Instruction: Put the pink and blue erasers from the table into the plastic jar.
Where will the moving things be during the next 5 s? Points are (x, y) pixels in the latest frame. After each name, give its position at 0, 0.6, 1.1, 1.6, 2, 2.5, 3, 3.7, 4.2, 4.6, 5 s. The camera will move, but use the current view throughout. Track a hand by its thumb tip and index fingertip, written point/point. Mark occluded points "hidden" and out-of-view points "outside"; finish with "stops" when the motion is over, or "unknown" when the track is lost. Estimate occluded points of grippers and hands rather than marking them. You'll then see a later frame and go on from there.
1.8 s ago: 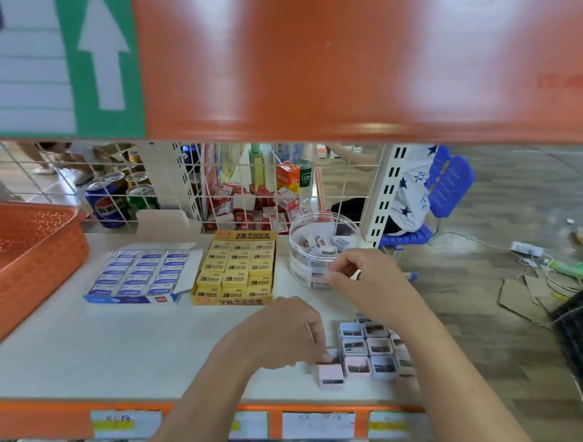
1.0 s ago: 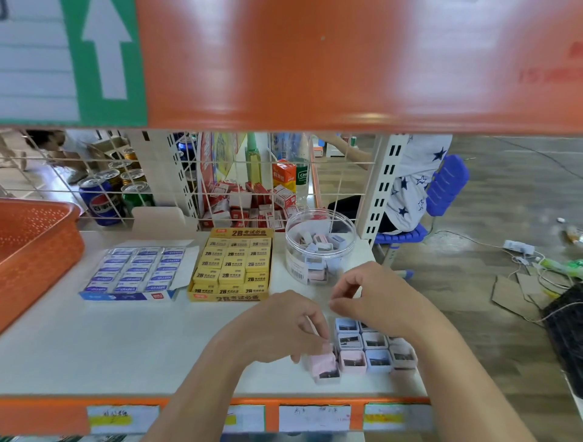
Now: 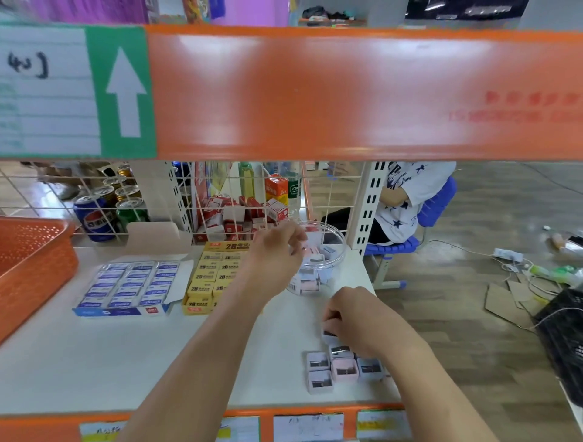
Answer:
blue sharpener-style eraser: (329, 334) (310, 272) hidden hidden hidden hidden hidden hidden hidden hidden hidden
pale blue sharpener-style eraser: (318, 361) (318, 361) (320, 357) (318, 349) (295, 324) (303, 241) hidden hidden hidden hidden hidden
pink sharpener-style eraser: hidden (335, 335) (335, 335) (331, 319) (327, 306) (323, 290) (327, 250) hidden hidden hidden hidden
pale sharpener-style eraser: (341, 351) (341, 351) (341, 351) (341, 351) (341, 351) (341, 351) (341, 351) (341, 351) (339, 347) (314, 322) (308, 263)
pale blue sharpener-style eraser: (352, 321) (352, 321) (352, 321) (352, 321) (352, 321) (352, 321) (352, 321) (352, 321) (349, 318) (327, 247) hidden
left hand: (303, 243)/(307, 238) (296, 306)/(292, 310) (322, 355)/(314, 347) (317, 349)/(310, 341) (295, 323)/(295, 326) (304, 241)/(301, 236) (291, 253)/(292, 249) (356, 326)/(344, 321) (343, 337)/(335, 342) (316, 311)/(314, 316) (307, 260)/(307, 265)
right hand: (337, 318)/(334, 328) (309, 267)/(308, 276) (316, 258)/(316, 264) (317, 325)/(312, 319) (325, 321)/(315, 309) (321, 288)/(320, 288) (330, 248)/(327, 246) (347, 277)/(348, 283) (350, 309)/(355, 319) (324, 241)/(323, 247) (345, 238)/(343, 247)

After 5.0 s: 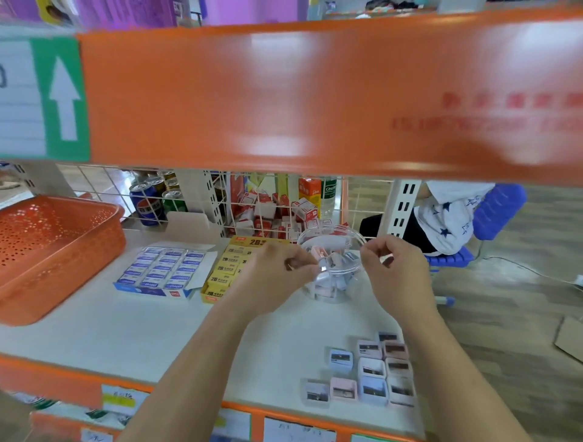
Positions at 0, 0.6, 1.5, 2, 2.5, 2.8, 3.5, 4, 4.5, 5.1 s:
blue sharpener-style eraser: (341, 359) (341, 359) (330, 335) (333, 324) hidden hidden hidden hidden hidden hidden
pink sharpener-style eraser: (394, 349) (394, 349) (386, 350) (382, 342) (368, 293) (354, 252) hidden hidden hidden hidden
pale sharpener-style eraser: (369, 349) (369, 349) (369, 349) (369, 349) (369, 349) (369, 349) (360, 349) (359, 347) (341, 321) (322, 255)
blue sharpener-style eraser: (389, 337) (389, 337) (389, 337) (389, 337) (389, 337) (389, 337) (389, 337) (368, 326) (350, 289) hidden
left hand: (319, 265)/(319, 270) (337, 261)/(337, 266) (341, 336)/(333, 339) (341, 329)/(340, 324) (323, 248)/(315, 239) (313, 263)/(314, 266) (371, 349)/(362, 327) (369, 348)/(363, 337) (343, 316)/(342, 310) (325, 254)/(321, 255)
right hand: (365, 247)/(361, 255) (385, 325)/(383, 334) (364, 322)/(370, 325) (376, 334)/(377, 319) (365, 285)/(375, 282) (354, 245)/(362, 246) (370, 308)/(373, 312) (359, 322)/(359, 313) (348, 279)/(351, 279) (366, 249)/(364, 249)

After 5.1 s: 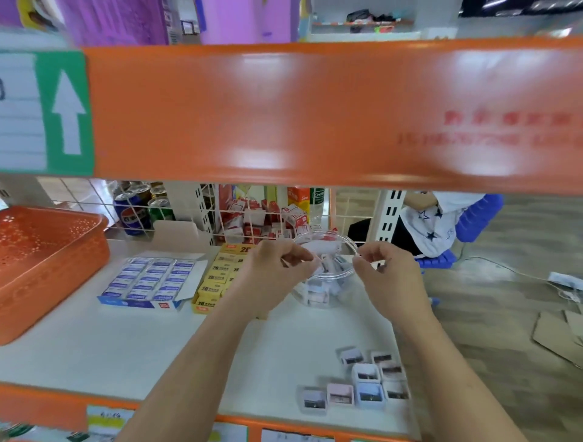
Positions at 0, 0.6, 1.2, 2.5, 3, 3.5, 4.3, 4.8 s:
pale lavender sharpener-style eraser: (351, 355) (351, 355) (353, 352) (324, 238) hidden hidden hidden hidden
pale sharpener-style eraser: (365, 373) (365, 373) (365, 373) (365, 373) (365, 373) (365, 371) (328, 257) hidden
pink sharpener-style eraser: (340, 395) (340, 395) (340, 395) (340, 395) (340, 395) (340, 395) (343, 388) (338, 377)
left hand: (318, 260)/(314, 261) (353, 252)/(352, 262) (342, 341)/(332, 353) (320, 231)/(316, 237) (334, 277)/(332, 282) (353, 397)/(347, 377) (351, 385)/(349, 377) (338, 362)/(341, 365)
right hand: (357, 255)/(355, 255) (370, 345)/(373, 347) (382, 335)/(380, 346) (372, 272)/(370, 280) (346, 365)/(349, 356) (340, 353)/(354, 365) (338, 253)/(339, 241) (356, 280)/(354, 285)

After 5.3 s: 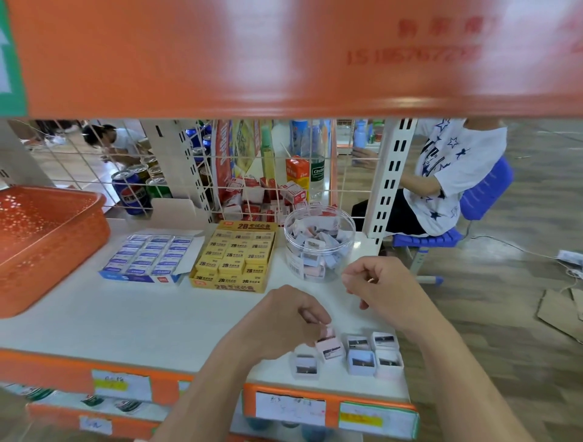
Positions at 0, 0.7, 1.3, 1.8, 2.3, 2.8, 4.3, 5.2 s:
pink sharpener-style eraser: (330, 349) (330, 349) (326, 348) (331, 227) hidden hidden hidden hidden
pink eraser: (325, 332) (326, 313) (302, 230) hidden hidden hidden hidden hidden
pale lavender sharpener-style eraser: (306, 366) (306, 366) (306, 366) (306, 366) (314, 339) (318, 303) hidden hidden
blue sharpener-style eraser: (362, 362) (362, 362) (362, 362) (362, 362) (362, 362) (362, 362) (362, 362) (355, 316)
left hand: (320, 325)/(329, 320) (334, 321)/(332, 309) (313, 225)/(300, 210) (306, 312)/(301, 314) (325, 342)/(318, 333) (330, 307)/(321, 305) (283, 253)/(280, 264) (364, 329)/(359, 318)
right hand: (343, 275)/(341, 280) (337, 316)/(342, 322) (326, 355)/(329, 342) (331, 217)/(335, 236) (350, 247)/(356, 266) (346, 337)/(347, 335) (295, 285)/(305, 292) (354, 303)/(373, 313)

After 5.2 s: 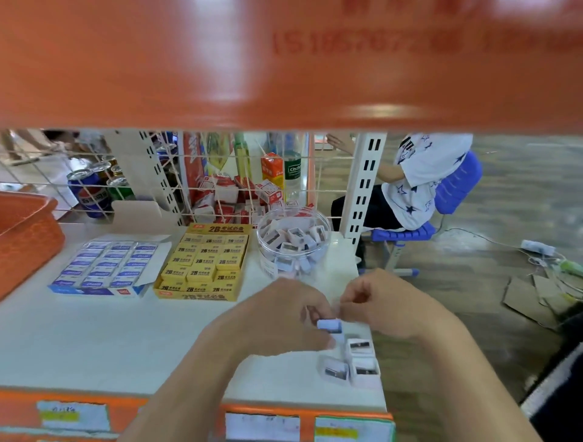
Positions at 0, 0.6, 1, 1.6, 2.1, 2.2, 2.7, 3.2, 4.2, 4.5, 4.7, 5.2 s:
blue sharpener-style eraser: (329, 325) (291, 239) hidden hidden hidden hidden hidden hidden hidden hidden hidden hidden
pale pink sharpener-style eraser: (360, 347) (341, 317) (318, 224) hidden hidden hidden hidden hidden hidden hidden hidden hidden
pale lavender sharpener-style eraser: (334, 369) (334, 369) (334, 369) (334, 369) (328, 360) (321, 339) (282, 223) hidden hidden hidden hidden hidden
pale pink sharpener-style eraser: (365, 371) (365, 371) (365, 371) (365, 371) (365, 371) (365, 371) (329, 288) (297, 217) hidden hidden hidden hidden
blue sharpener-style eraser: hidden (358, 352) (358, 352) (358, 352) (358, 352) (358, 352) (358, 352) (358, 352) (358, 352) (353, 335) (333, 323) (297, 217)
pink sharpener-style eraser: hidden hidden hidden hidden hidden hidden (359, 371) (359, 371) (359, 371) (359, 371) (356, 359) hidden
left hand: (339, 338)/(333, 327) (300, 242)/(287, 242) (276, 239)/(271, 229) (314, 307)/(306, 303) (337, 377)/(333, 357) (331, 353)/(326, 337) (294, 225)/(287, 214) (267, 225)/(265, 217) (359, 353)/(356, 322) (366, 341)/(357, 334) (345, 325)/(333, 327) (306, 216)/(304, 216)
right hand: (329, 309)/(349, 318) (339, 306)/(340, 314) (316, 216)/(318, 223) (335, 225)/(328, 229) (336, 336)/(355, 344) (335, 347)/(354, 346) (330, 329)/(334, 312) (297, 212)/(309, 225) (344, 283)/(353, 298) (361, 309)/(369, 325) (340, 340)/(361, 334) (332, 327)/(335, 324)

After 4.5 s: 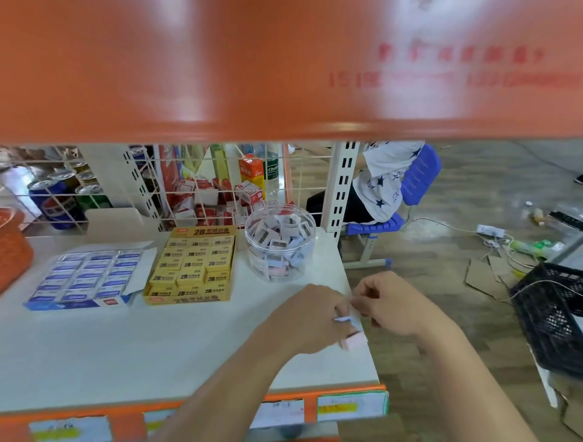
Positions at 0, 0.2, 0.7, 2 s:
blue sharpener-style eraser: (344, 320) (325, 311) (285, 215) hidden
left hand: (356, 324)/(347, 319) (337, 312)/(325, 315) (295, 213)/(292, 213) (241, 230)/(243, 214)
right hand: (349, 295)/(358, 309) (333, 325)/(351, 318) (325, 314)/(328, 311) (295, 212)/(289, 209)

